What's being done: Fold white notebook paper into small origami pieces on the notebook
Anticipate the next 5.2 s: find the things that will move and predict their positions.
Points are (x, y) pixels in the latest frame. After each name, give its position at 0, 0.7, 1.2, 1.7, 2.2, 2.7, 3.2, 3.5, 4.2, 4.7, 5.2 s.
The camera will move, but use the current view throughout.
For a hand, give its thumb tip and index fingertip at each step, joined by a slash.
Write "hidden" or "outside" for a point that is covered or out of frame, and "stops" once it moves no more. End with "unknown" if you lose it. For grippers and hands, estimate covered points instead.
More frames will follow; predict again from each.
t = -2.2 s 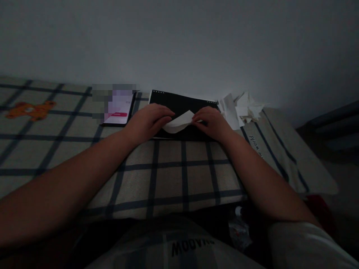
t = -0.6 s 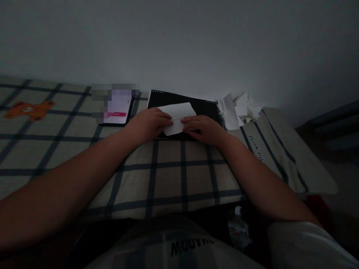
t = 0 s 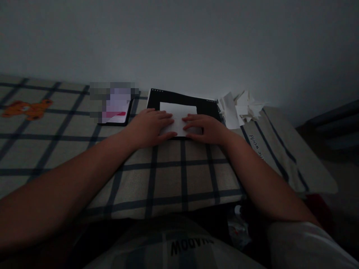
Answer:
left hand: (175, 134)/(173, 123) (172, 127)/(170, 125) (174, 126)/(174, 124) (186, 151)/(185, 131) (186, 150)/(185, 129) (187, 151)/(184, 129) stops
right hand: (188, 136)/(182, 132) (190, 129)/(186, 131) (187, 126)/(186, 129) (187, 125)/(186, 127) (190, 126)/(186, 129) (190, 127)/(187, 130) (190, 128)/(187, 131) (190, 128)/(186, 130) (191, 127)/(186, 128) stops

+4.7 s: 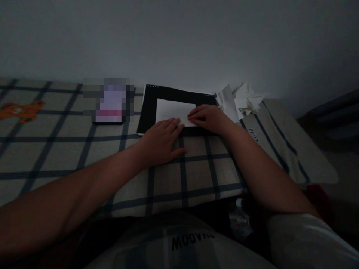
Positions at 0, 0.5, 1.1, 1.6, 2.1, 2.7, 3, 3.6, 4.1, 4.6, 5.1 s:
right hand: (191, 121)/(186, 123) (190, 121)/(187, 123) (191, 127)/(189, 129) (188, 128)/(188, 130) (190, 129)/(190, 130) (196, 130)/(198, 133) (199, 129)/(201, 133) (189, 128)/(188, 130) stops

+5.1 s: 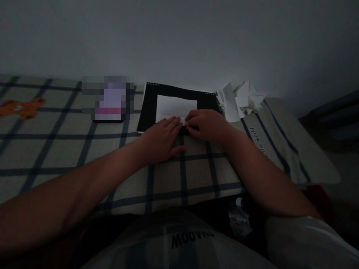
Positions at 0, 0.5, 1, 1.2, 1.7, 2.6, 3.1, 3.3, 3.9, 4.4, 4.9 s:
white sheet of notebook paper: (176, 110) (176, 110) (176, 110) (177, 110) (176, 111) (179, 112) (181, 125) (182, 123) (182, 120) stops
left hand: (186, 148)/(181, 124) (184, 145)/(180, 125) (183, 145)/(173, 124) (179, 142)/(167, 127) (177, 135)/(161, 132) (183, 135)/(173, 126) (173, 127)/(170, 122) (175, 132)/(175, 117) (171, 127)/(174, 113) (169, 123)/(169, 113) (166, 118)/(168, 113)
right hand: (188, 127)/(187, 129) (188, 127)/(187, 129) (188, 127)/(187, 129) (188, 127)/(187, 129) (188, 127)/(187, 130) (186, 126)/(183, 127) (189, 125)/(183, 126) (190, 123)/(184, 123) (194, 122)/(189, 119) (191, 133)/(188, 122) (192, 130)/(189, 124)

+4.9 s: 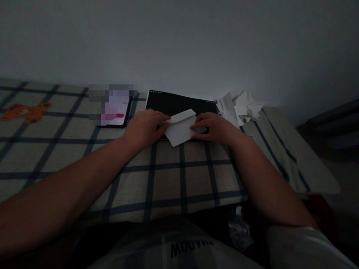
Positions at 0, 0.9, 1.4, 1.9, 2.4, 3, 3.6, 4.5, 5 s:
white sheet of notebook paper: (181, 127) (183, 134) (185, 134) (189, 140) (187, 131) (180, 127) (177, 119) stops
left hand: (167, 124)/(169, 119) (172, 136)/(179, 124) (176, 140)/(178, 125) (183, 150)/(190, 135) (176, 130)/(175, 124) (168, 126)/(171, 121) (177, 133)/(173, 122) (175, 139)/(171, 130) (175, 140)/(171, 134)
right hand: (192, 137)/(189, 131) (190, 135)/(187, 131) (193, 125)/(190, 113) (197, 121)/(189, 114) (204, 118)/(196, 111) (193, 129)/(184, 125) (185, 137)/(183, 123) (191, 138)/(185, 130) (189, 142)/(184, 131)

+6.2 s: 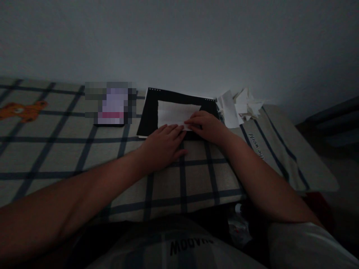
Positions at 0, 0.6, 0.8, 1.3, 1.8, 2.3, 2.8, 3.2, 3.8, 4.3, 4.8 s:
left hand: (186, 150)/(186, 133) (186, 151)/(185, 129) (186, 152)/(185, 129) (186, 152)/(184, 128) (187, 152)/(184, 128) (186, 151)/(185, 129) (185, 150)/(185, 128) (186, 150)/(185, 128) (188, 158)/(184, 129) stops
right hand: (189, 126)/(183, 126) (191, 127)/(185, 127) (191, 126)/(186, 127) (190, 126)/(186, 127) (192, 127)/(188, 127) (192, 127)/(188, 128) (192, 127)/(188, 128) (192, 127)/(188, 127) (192, 127)/(186, 128) (189, 132)/(188, 135) (189, 132)/(189, 134)

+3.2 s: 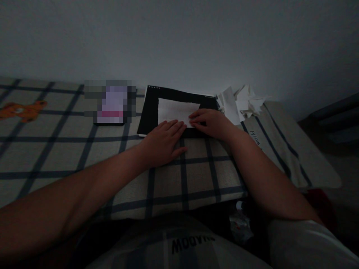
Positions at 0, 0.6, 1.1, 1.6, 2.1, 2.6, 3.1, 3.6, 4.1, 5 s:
left hand: (187, 148)/(185, 126) (189, 156)/(185, 127) stops
right hand: (193, 124)/(188, 125) (193, 125)/(187, 126) (190, 130)/(189, 133) (190, 130)/(190, 132) (193, 128)/(193, 130) (199, 127)/(202, 130) (190, 128)/(186, 128) (195, 128)/(194, 130) (202, 129)/(203, 132) (192, 126)/(189, 127)

